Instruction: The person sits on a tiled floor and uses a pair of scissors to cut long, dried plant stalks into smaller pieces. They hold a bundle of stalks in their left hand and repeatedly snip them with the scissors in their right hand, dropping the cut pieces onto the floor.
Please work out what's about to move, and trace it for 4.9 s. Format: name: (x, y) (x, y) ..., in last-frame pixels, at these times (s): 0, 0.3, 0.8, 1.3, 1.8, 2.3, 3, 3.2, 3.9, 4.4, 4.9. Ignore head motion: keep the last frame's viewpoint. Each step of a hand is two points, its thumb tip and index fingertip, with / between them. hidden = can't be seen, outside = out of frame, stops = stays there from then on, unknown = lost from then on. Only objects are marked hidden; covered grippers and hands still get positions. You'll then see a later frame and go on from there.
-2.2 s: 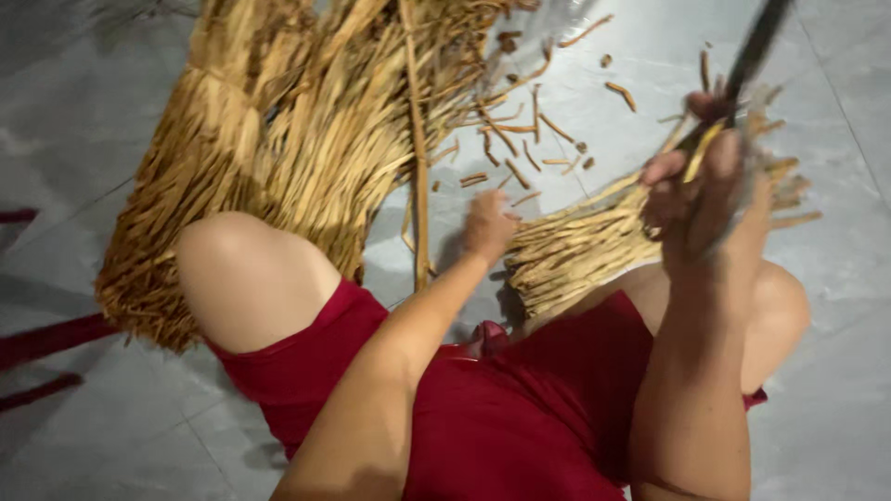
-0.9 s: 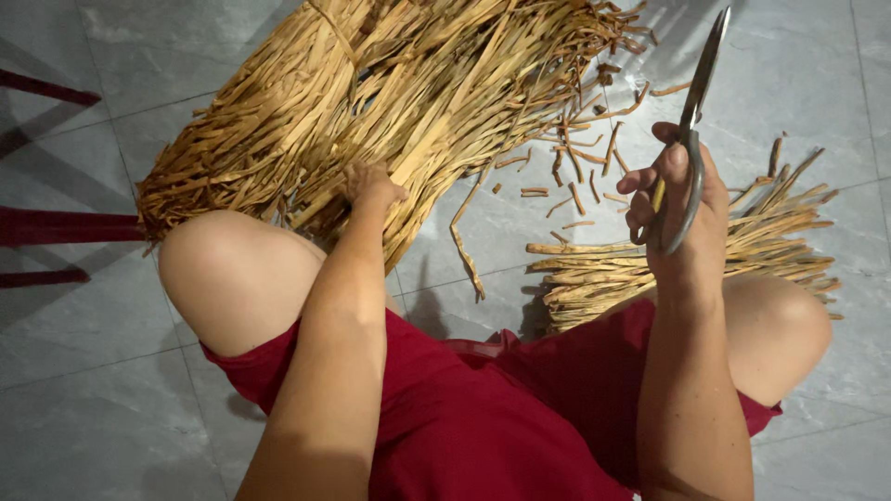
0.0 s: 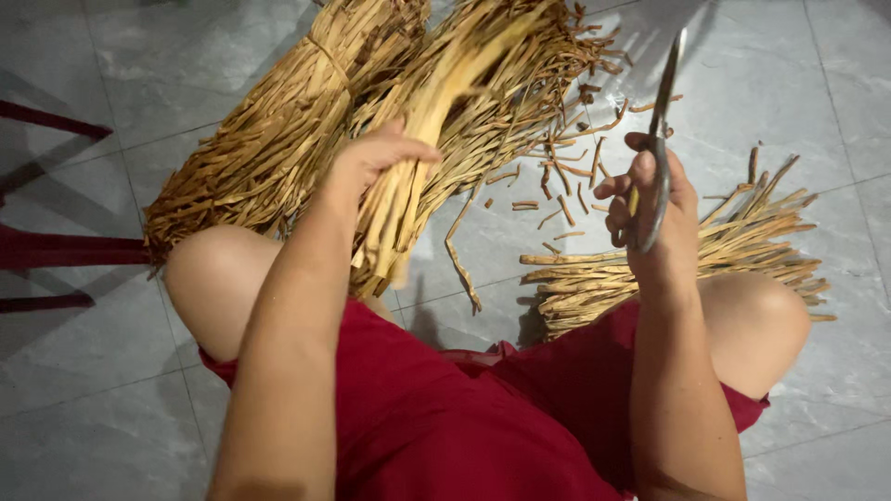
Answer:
metal scissors: (656, 143) (635, 149) (557, 198) (587, 177) (611, 166) (607, 181) (644, 167) (698, 170) (669, 151) (759, 162) (612, 154)
handful of dried stalks: (425, 132) (451, 104) (513, 151) (576, 137) (578, 182) (587, 166) (508, 77) (528, 133) (565, 182) (552, 185) (569, 172)
left hand: (435, 154)/(409, 125) (473, 79)/(473, 55) (535, 151)/(537, 161) (575, 144)/(553, 163) (547, 214)/(604, 171) (577, 193)/(568, 152) (524, 98)/(511, 112) (558, 143)/(559, 150) (581, 212)/(587, 197) (573, 203)/(583, 193) (560, 206)/(590, 133)
right hand: (649, 154)/(631, 141) (619, 160)/(616, 145) (536, 195)/(551, 174) (542, 198)/(579, 165) (599, 184)/(571, 189) (597, 170)/(566, 180) (602, 179)/(617, 154) (631, 176)/(662, 152) (624, 167)/(677, 143) (692, 158)/(768, 143) (587, 184)/(635, 148)

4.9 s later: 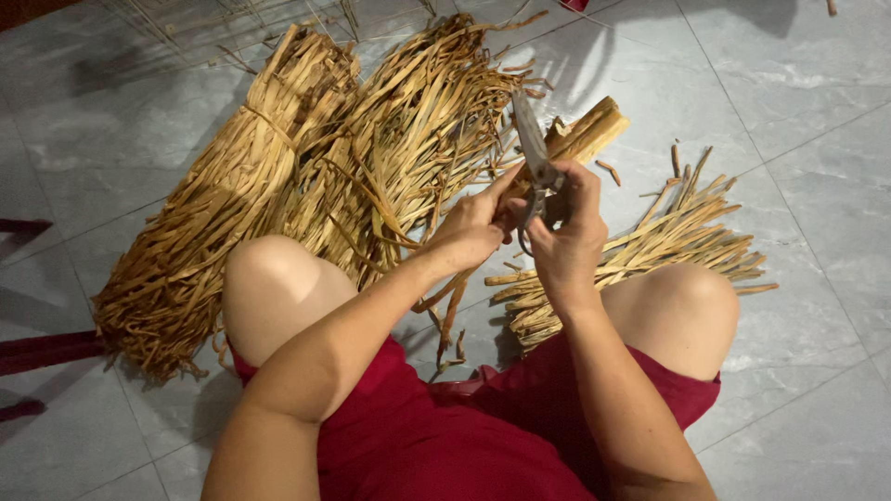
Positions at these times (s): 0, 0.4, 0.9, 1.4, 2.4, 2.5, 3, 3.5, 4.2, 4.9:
metal scissors: (540, 174) (641, 159) (643, 186) (691, 154) (579, 191) (578, 190) (567, 196) (571, 190) (606, 174) (623, 163)
handful of dried stalks: (508, 195) (507, 212) (485, 206) (474, 178) (457, 174) (454, 169) (449, 164) (447, 163) (437, 164) (478, 207)
left hand: (507, 225)/(521, 158) (527, 235)/(535, 206) (502, 227)/(512, 223) (487, 189)/(501, 187) (475, 171)/(489, 179) (473, 168)/(485, 170) (476, 172)/(477, 154) (465, 159)/(486, 151) (464, 162)/(461, 152) (506, 216)/(509, 205)
right hand: (524, 203)/(558, 166) (587, 173)/(636, 149) (606, 202)/(634, 149) (642, 176)/(670, 142) (558, 232)/(572, 188) (556, 233)/(573, 187) (543, 234)/(566, 187) (546, 230)/(560, 178) (579, 202)/(589, 164) (584, 186)/(613, 144)

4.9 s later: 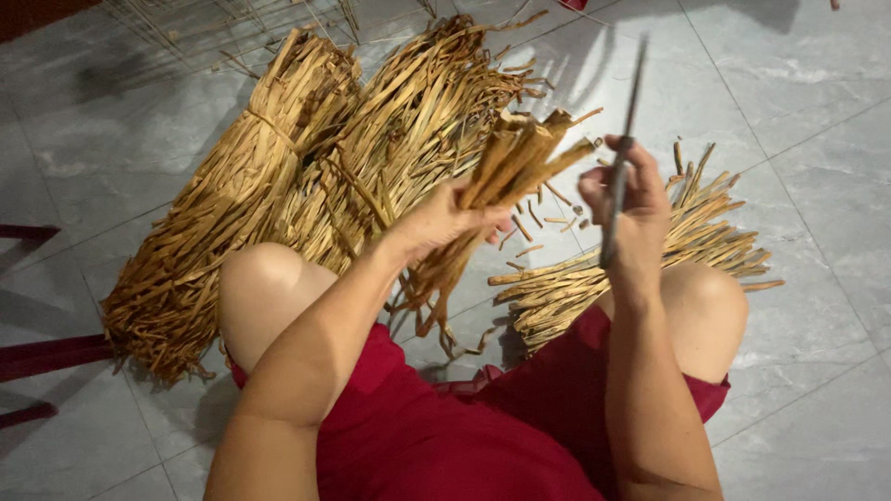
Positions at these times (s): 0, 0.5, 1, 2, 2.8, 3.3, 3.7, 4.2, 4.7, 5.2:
metal scissors: (621, 160) (643, 163) (548, 204) (564, 201) (558, 202) (554, 204) (556, 208) (551, 207) (634, 174) (611, 184)
handful of dried stalks: (476, 206) (463, 196) (450, 171) (440, 173) (450, 173) (445, 172) (449, 178) (443, 177) (434, 173) (444, 192)
left hand: (504, 215)/(508, 204) (491, 205)/(499, 195) (475, 175)/(478, 169) (468, 178)/(475, 158) (478, 176)/(471, 187) (473, 178)/(460, 174) (482, 186)/(454, 171) (481, 185)/(468, 193) (469, 183)/(455, 189) (477, 207)/(471, 189)
right hand: (581, 184)/(610, 141) (599, 189)/(622, 151) (527, 244)/(548, 194) (542, 233)/(556, 196) (536, 240)/(550, 200) (533, 235)/(546, 204) (532, 238)/(545, 206) (529, 237)/(539, 210) (608, 190)/(611, 172) (562, 216)/(578, 180)

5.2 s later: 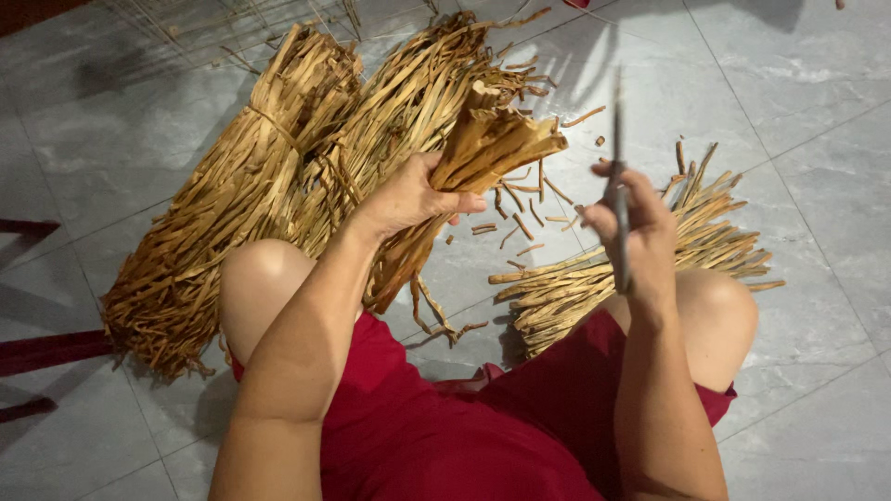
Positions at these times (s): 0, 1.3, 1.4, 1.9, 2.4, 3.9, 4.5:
metal scissors: (618, 181) (595, 223) (564, 203) (589, 153) (763, 240) (647, 197) (612, 200)
handful of dried stalks: (448, 188) (455, 211) (454, 211) (528, 212) (632, 193) (354, 107) (447, 154)
left hand: (482, 204)/(475, 185) (488, 223)/(486, 202) (486, 214)/(482, 200) (542, 232)/(539, 144) (524, 219)/(503, 161) (384, 87)/(405, 87) (457, 189)/(444, 196)
right hand: (568, 213)/(584, 176) (547, 238)/(572, 187) (539, 235)/(562, 183) (530, 205)/(570, 151) (751, 177)/(793, 185) (623, 212)/(627, 180) (591, 222)/(593, 192)

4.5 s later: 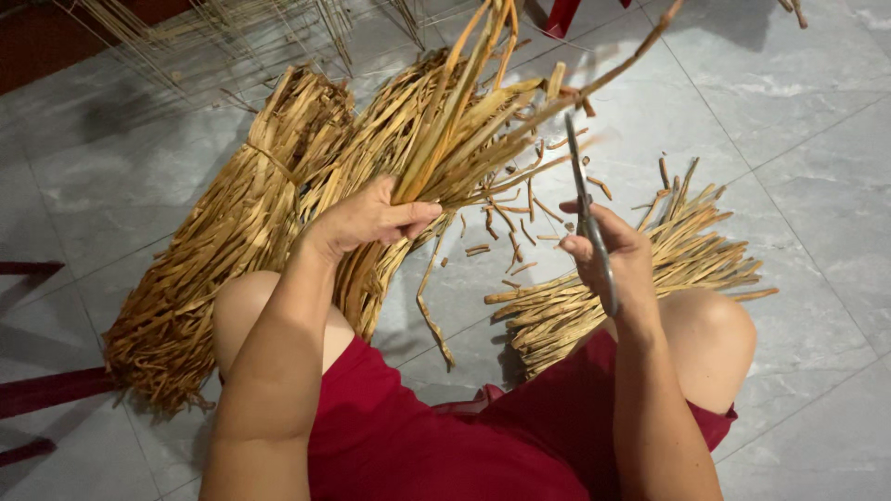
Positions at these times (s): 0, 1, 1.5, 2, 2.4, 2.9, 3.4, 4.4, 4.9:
metal scissors: (585, 216) (567, 216) (584, 217) (570, 221) (559, 213) (597, 211) (568, 230) (574, 219) (622, 213)
handful of dried stalks: (425, 181) (394, 186) (369, 180) (357, 172) (401, 202) (397, 202) (401, 229) (412, 244) (412, 248)
left hand: (435, 213)/(424, 220) (411, 229)/(419, 209) (392, 209)/(409, 186) (378, 207)/(396, 194) (411, 244)/(433, 222) (394, 237)/(424, 219) (402, 262)/(383, 269) (406, 288)/(399, 280) (414, 291)/(417, 287)
right hand: (565, 238)/(568, 210) (564, 244)/(552, 216) (563, 249)/(570, 210) (568, 243)/(556, 224) (554, 237)/(545, 212) (584, 223)/(576, 210) (564, 265)/(551, 228) (566, 228)/(548, 218) (611, 246)/(595, 211)

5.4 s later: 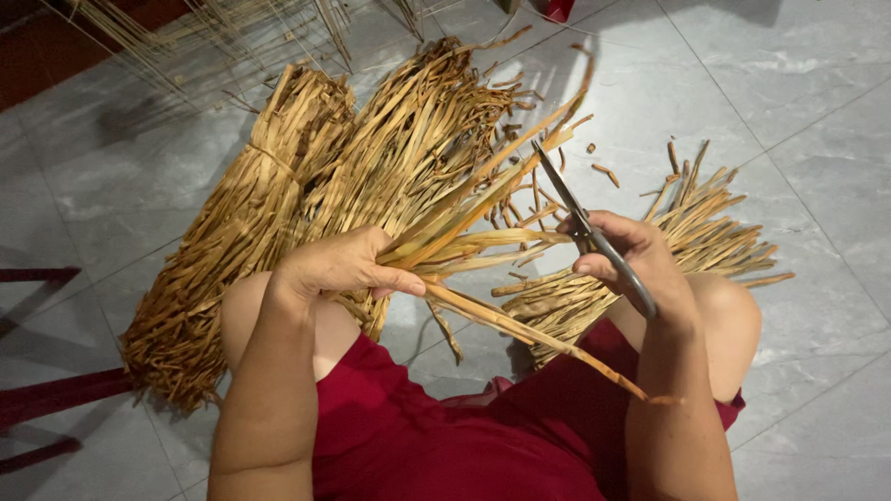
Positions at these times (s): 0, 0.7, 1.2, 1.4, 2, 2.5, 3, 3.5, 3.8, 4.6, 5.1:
metal scissors: (583, 227) (585, 211) (620, 203) (600, 214) (602, 209) (471, 252) (536, 202) (535, 195) (549, 190) (550, 206) (738, 198)
handful of dried stalks: (415, 250) (423, 260) (357, 185) (354, 185) (334, 181) (344, 184) (338, 193) (356, 210) (328, 180) (514, 200) (656, 218)
left hand: (421, 291)/(393, 295) (428, 304)/(386, 300) (378, 192)/(397, 192) (379, 196)/(397, 198) (344, 178)/(366, 182) (347, 188)/(381, 193) (336, 194)/(373, 197) (346, 229)/(377, 229) (335, 163)/(364, 163) (542, 246)/(535, 223) (574, 295)/(574, 246)
right hand: (577, 267)/(570, 230) (578, 242)/(567, 213) (594, 223)/(598, 193) (572, 245)/(581, 201) (592, 224)/(576, 212) (480, 259)/(455, 256) (515, 214)/(517, 195) (520, 206)/(514, 196) (528, 202)/(526, 187) (503, 214)/(527, 184) (697, 182)/(721, 171)

